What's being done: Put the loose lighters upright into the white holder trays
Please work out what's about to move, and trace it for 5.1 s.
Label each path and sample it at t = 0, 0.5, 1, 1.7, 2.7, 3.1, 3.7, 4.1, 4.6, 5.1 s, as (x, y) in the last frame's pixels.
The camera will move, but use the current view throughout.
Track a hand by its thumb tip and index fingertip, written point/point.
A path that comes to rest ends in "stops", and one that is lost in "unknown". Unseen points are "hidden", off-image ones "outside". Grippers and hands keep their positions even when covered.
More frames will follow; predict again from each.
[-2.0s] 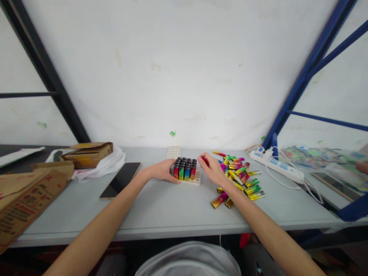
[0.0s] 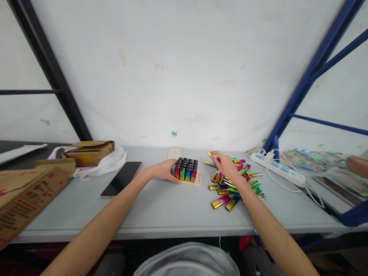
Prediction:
magenta and gold lighter: (213, 156) (207, 164) (206, 163) (210, 162) (202, 163) (201, 164) stops
blue and gold lighter: hidden hidden hidden hidden hidden hidden (211, 164) (211, 158) (211, 154) (213, 155)
right hand: (211, 156)/(209, 156) (202, 158)/(206, 165) (198, 160)/(205, 169) (202, 159)/(210, 168) (200, 161)/(204, 167) (201, 164)/(204, 167) (213, 164)/(211, 160) (211, 162)/(209, 160) (211, 152)/(211, 152) (213, 147)/(211, 157)

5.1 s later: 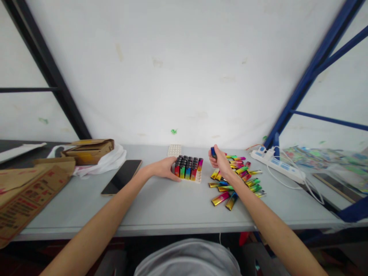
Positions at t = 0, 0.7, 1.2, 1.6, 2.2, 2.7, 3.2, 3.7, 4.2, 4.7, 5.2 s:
blue and gold lighter: (213, 153) (213, 158) (210, 156) (202, 166) stops
green and gold lighter: hidden hidden hidden hidden hidden hidden hidden (218, 162) (215, 165) (217, 153) (210, 156)
right hand: (213, 145)/(211, 155) (211, 152)/(214, 162) (210, 148)/(205, 155) (201, 157)/(202, 158) (198, 161)/(200, 160) (199, 162)/(200, 162) (209, 153)/(208, 153) (220, 161)/(219, 160) (217, 165)/(218, 166) (218, 155)/(216, 152) (211, 150)/(209, 152)

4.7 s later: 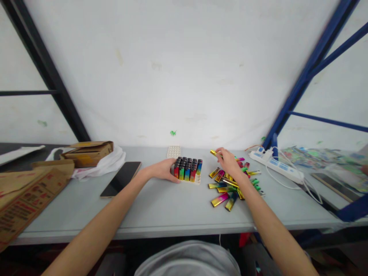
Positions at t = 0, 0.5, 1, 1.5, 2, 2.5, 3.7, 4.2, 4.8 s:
green and gold lighter: (216, 154) (210, 157) (209, 156) (212, 158) (212, 156) (199, 170) stops
red and gold lighter: (219, 154) (219, 154) (219, 154) (219, 154) (219, 154) (219, 154) hidden (216, 153) (212, 152)
right hand: (217, 156)/(215, 153) (210, 151)/(208, 153) (205, 153)/(205, 162) (206, 156)/(211, 165) (206, 154)/(207, 160) (197, 165)/(197, 165) (212, 152)/(210, 152) (218, 153)/(217, 154) (212, 149)/(214, 147)

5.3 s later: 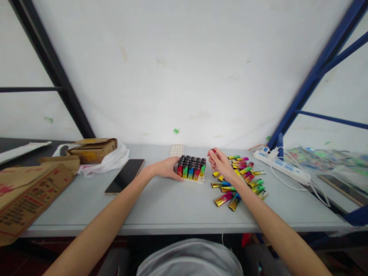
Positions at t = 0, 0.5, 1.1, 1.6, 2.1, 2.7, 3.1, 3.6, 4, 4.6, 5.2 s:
red and gold lighter: (214, 153) (212, 161) (209, 158) (202, 171) stops
blue and gold lighter: (220, 185) (220, 185) (220, 185) (220, 185) (220, 185) (220, 185) (220, 185) (220, 183) (215, 162) (221, 161) (220, 158)
right hand: (210, 151)/(209, 157) (206, 159)/(211, 167) (207, 157)/(206, 162) (202, 166)/(200, 163) (204, 167)/(202, 165) (204, 168)/(201, 166) (203, 170)/(201, 163) (214, 185)/(215, 181) (211, 160)/(208, 164) (215, 154)/(216, 162) (214, 152)/(219, 162)

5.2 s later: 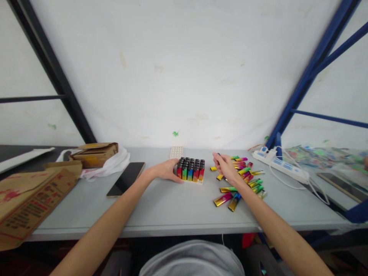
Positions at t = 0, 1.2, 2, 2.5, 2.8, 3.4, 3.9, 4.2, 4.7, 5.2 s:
white holder tray: (190, 176) (190, 176) (190, 176) (191, 176) (195, 172) (204, 157) stops
white holder tray: (177, 153) (177, 153) (177, 153) (177, 153) (177, 153) (177, 153) (179, 157) (198, 181) (202, 172) (204, 170)
blue and gold lighter: (218, 159) (213, 161) (201, 175) (213, 152) stops
gold lighter: hidden hidden hidden (216, 168) (216, 168) (215, 168) (219, 160) (214, 158) (218, 157) (219, 160)
left hand: (182, 183)/(185, 166) (182, 183)/(185, 167) (182, 182)/(186, 166) (182, 182)/(183, 169) (188, 179)/(189, 167) (197, 162)/(192, 159) (181, 172)/(179, 163) (187, 190)/(187, 190) (194, 180)/(193, 167) (195, 180)/(195, 162)
right hand: (213, 154)/(218, 164) (209, 159)/(207, 163) (201, 174)/(201, 171) (218, 154)/(217, 154) (218, 163)/(216, 158) (221, 169)/(218, 167) (218, 157)/(216, 154) (214, 156)/(212, 153) (215, 151)/(212, 156) (213, 157)/(220, 164)

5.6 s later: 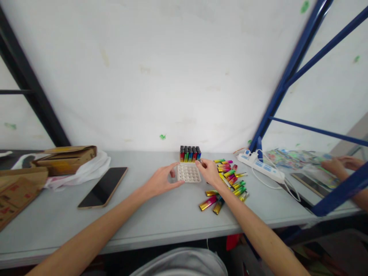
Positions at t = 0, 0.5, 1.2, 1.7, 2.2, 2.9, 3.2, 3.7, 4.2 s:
white holder tray: (189, 172) (190, 176) stops
gold lighter: (203, 164) (200, 162) (186, 168) (177, 167) stops
magenta and gold lighter: hidden hidden hidden hidden (214, 171) (204, 172) (200, 166) (195, 168) (199, 166)
left hand: (183, 182)/(181, 164) (183, 188)/(181, 170) (185, 191)/(185, 171) (183, 188)/(178, 178) (181, 186)/(174, 179) stops
right hand: (196, 162)/(203, 169) (195, 160)/(196, 165) (186, 169)/(186, 170) (195, 165)/(193, 166) (207, 175)/(212, 169) (200, 171)/(200, 165) (196, 164)/(195, 161) (192, 166)/(191, 169) (198, 155)/(197, 169)

